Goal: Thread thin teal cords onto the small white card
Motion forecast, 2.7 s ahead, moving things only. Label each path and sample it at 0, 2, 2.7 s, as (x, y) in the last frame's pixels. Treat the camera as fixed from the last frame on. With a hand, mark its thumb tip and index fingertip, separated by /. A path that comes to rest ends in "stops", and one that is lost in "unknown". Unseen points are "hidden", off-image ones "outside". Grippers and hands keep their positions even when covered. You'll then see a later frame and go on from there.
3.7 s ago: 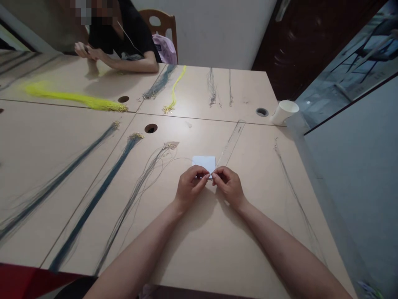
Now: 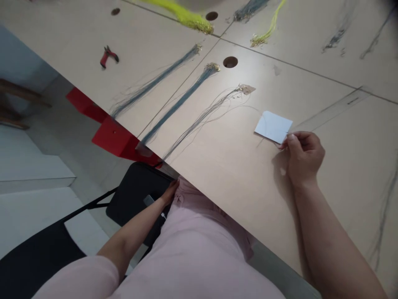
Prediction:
left hand: (181, 181)/(183, 182) (179, 186)/(180, 186) (276, 120)/(275, 120)

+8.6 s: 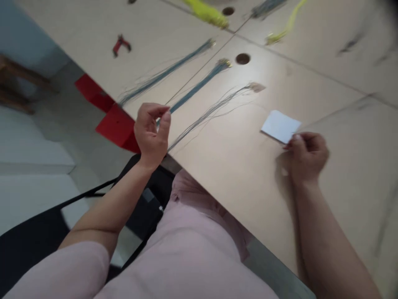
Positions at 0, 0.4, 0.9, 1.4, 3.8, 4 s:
single thin teal cord: (271, 121) (286, 115) (284, 104) (283, 105) (269, 123) (268, 123)
left hand: (170, 117)/(168, 110) (295, 115)/(298, 111) (290, 119)/(289, 119) (288, 121)/(287, 124) (156, 190)/(155, 189) (124, 160)/(122, 155)
right hand: (294, 138)/(295, 138) (296, 127)/(294, 129) (297, 125)/(292, 127) (296, 125)/(292, 126) (297, 140)/(294, 138) (297, 139)/(295, 137)

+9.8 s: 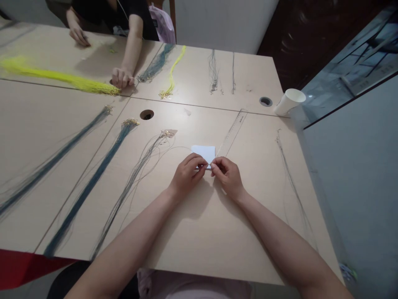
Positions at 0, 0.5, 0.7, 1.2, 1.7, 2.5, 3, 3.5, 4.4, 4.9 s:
left hand: (205, 167)/(207, 166) (204, 167)/(207, 167) (204, 167)/(208, 166) (207, 166)/(205, 156) (206, 166)/(208, 162) (204, 163)/(206, 161) (198, 157)/(201, 158) (201, 160)/(203, 158) stops
right hand: (213, 166)/(212, 168) (213, 165)/(212, 168) (213, 166)/(212, 168) (215, 165)/(214, 166) (218, 162)/(216, 163) (213, 163)/(210, 164) (214, 159)/(211, 161) (210, 158)/(207, 159) (210, 159)/(207, 160) (209, 160)/(206, 162)

